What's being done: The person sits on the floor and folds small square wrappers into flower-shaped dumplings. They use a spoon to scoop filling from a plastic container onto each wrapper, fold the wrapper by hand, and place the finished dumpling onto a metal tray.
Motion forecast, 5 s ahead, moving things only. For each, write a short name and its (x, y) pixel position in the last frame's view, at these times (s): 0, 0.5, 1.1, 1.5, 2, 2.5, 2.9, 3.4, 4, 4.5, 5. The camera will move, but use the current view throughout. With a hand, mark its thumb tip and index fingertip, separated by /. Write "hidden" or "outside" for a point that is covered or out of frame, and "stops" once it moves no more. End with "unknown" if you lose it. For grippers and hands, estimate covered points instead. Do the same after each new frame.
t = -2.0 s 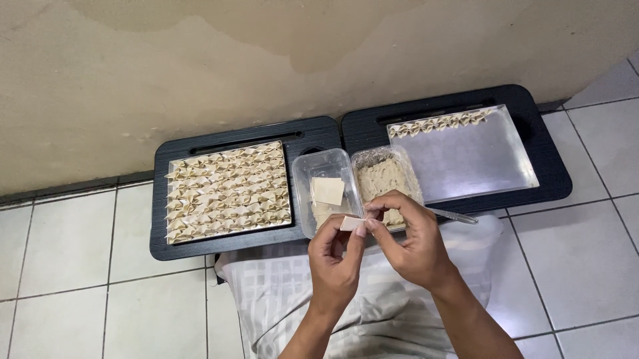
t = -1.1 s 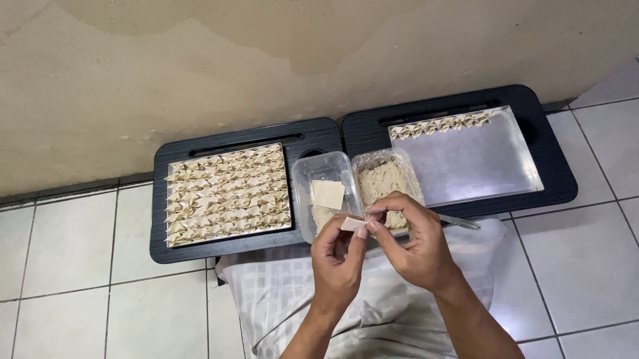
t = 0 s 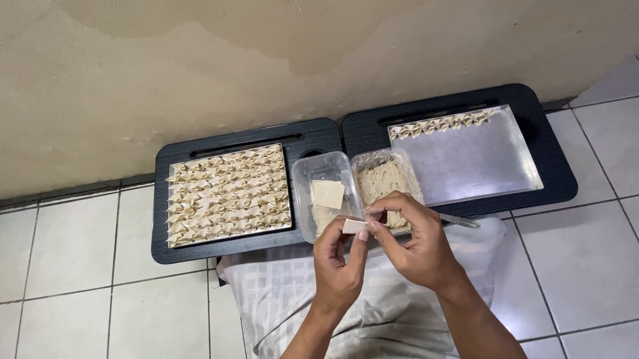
square dough wrapper: (355, 227) (358, 226) (357, 229) (358, 232) (361, 225) (365, 225) (367, 225) (368, 227) (367, 228) stops
left hand: (367, 234)/(371, 231) (373, 233)/(378, 230) (366, 239)/(367, 239) (371, 240)/(374, 240) (369, 233)/(374, 231) (360, 239)/(351, 227) (364, 242)/(360, 233) (367, 246)/(365, 235) (365, 248)/(363, 233) (356, 247)/(361, 239) (357, 247)/(363, 235)

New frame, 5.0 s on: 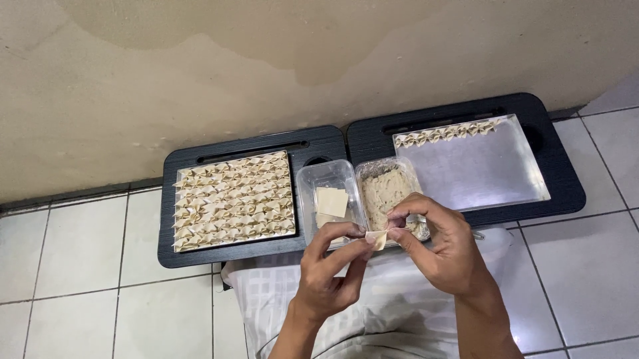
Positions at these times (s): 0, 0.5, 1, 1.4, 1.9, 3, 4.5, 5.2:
square dough wrapper: (376, 239) (379, 246) (377, 249) (376, 245) (374, 239) (354, 229) (353, 244) (357, 244)
left hand: (365, 253)/(372, 242) (366, 255)/(372, 248) (365, 255)/(372, 252) (369, 254)/(357, 246) (376, 251)/(372, 241) (362, 240)/(354, 234) (355, 252)/(349, 245) (356, 252)/(350, 245)
right hand: (393, 234)/(392, 222) (388, 243)/(388, 232) (386, 252)/(382, 241) (386, 247)/(384, 234) (383, 244)/(383, 229) (375, 240)/(377, 233) (379, 261)/(370, 250) (377, 260)/(374, 256)

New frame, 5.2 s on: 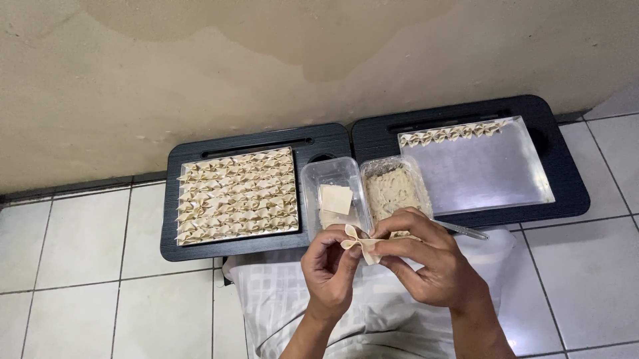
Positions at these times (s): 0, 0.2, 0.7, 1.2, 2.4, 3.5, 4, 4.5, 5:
square dough wrapper: (360, 243) (362, 244) (365, 250) stops
left hand: (359, 250)/(354, 244) (361, 251)/(355, 244) (364, 258)/(360, 250) stops
right hand: (380, 259)/(378, 255) (381, 259)/(371, 258) (376, 260)/(381, 259) (381, 258)/(386, 238) (379, 255)/(391, 234) (377, 254)/(387, 236) (375, 255)/(384, 237) (371, 254)/(382, 240) (375, 256)/(389, 234)

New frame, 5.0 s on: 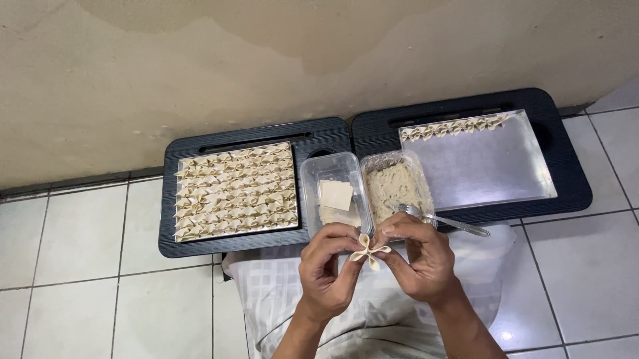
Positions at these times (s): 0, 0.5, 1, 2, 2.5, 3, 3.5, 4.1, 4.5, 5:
square dough wrapper: (367, 251) (367, 253) (371, 244) (518, 130) (517, 115) (514, 117) stops
left hand: (365, 256)/(363, 248) (362, 261)/(362, 251) (366, 250)/(370, 242) (398, 255)/(405, 250) stops
right hand: (374, 254)/(388, 233) (373, 255)/(387, 237) (380, 243)/(376, 211) (530, 130)/(529, 124) (520, 117)/(518, 113) (514, 118)/(512, 113) (502, 125)/(497, 108) (497, 122)/(500, 111) (518, 123)/(515, 114) (515, 119)/(515, 114)

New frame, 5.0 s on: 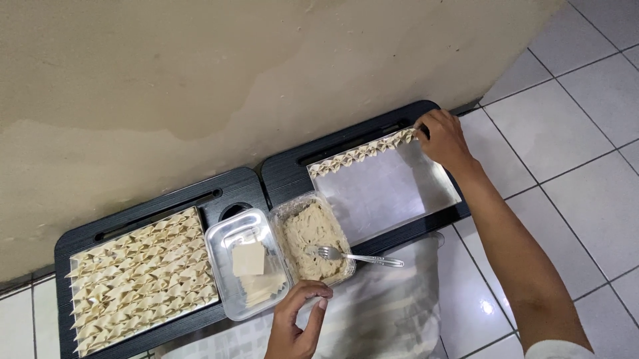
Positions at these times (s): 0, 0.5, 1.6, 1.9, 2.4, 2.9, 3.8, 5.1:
square dough wrapper: (249, 259) (249, 259) (249, 259) (249, 259) (249, 259) (249, 259) (249, 259) (271, 275)
left hand: (325, 304)/(331, 300) (326, 302)/(332, 299) (335, 299)/(342, 294) (335, 299)/(342, 294) (334, 298)/(340, 293) (328, 300)/(335, 295) (238, 288)/(231, 272) (264, 278)/(272, 275)
right hand: (418, 134)/(418, 130) (418, 141)/(407, 124) (406, 142)/(407, 139) (411, 142)/(408, 141) (421, 141)/(415, 130) (433, 139)/(430, 120) (281, 276)/(275, 261) (285, 258)/(283, 264)

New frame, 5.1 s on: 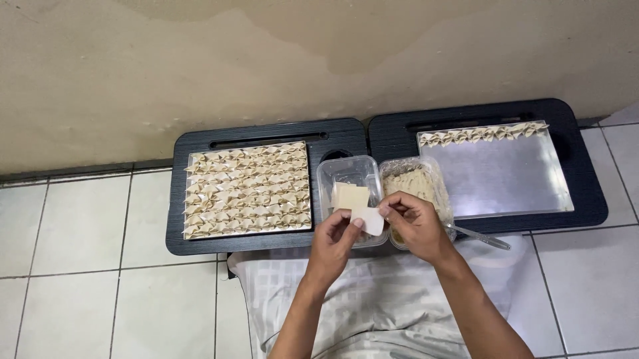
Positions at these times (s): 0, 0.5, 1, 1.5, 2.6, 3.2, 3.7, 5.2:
square dough wrapper: (367, 220) (375, 224) (368, 222) (373, 221) (375, 220) (376, 223) (386, 224) (384, 229)
metal fork: (464, 231) (464, 231) (452, 224) (453, 223) (445, 215) (458, 221) (442, 225) (447, 222)
left hand: (359, 221)/(364, 222) (357, 216)/(376, 217) (364, 218)/(376, 227) (366, 219)/(381, 227) (371, 218)/(383, 223) (370, 219)/(381, 221) (374, 222)/(387, 234) (369, 232)/(388, 234)
right hand: (382, 209)/(378, 214) (389, 230)/(387, 225) (447, 228)/(449, 206) (463, 220)/(463, 231) (460, 217)/(457, 220) (463, 217)/(473, 227) (458, 230)/(450, 224) (478, 235)/(451, 221)

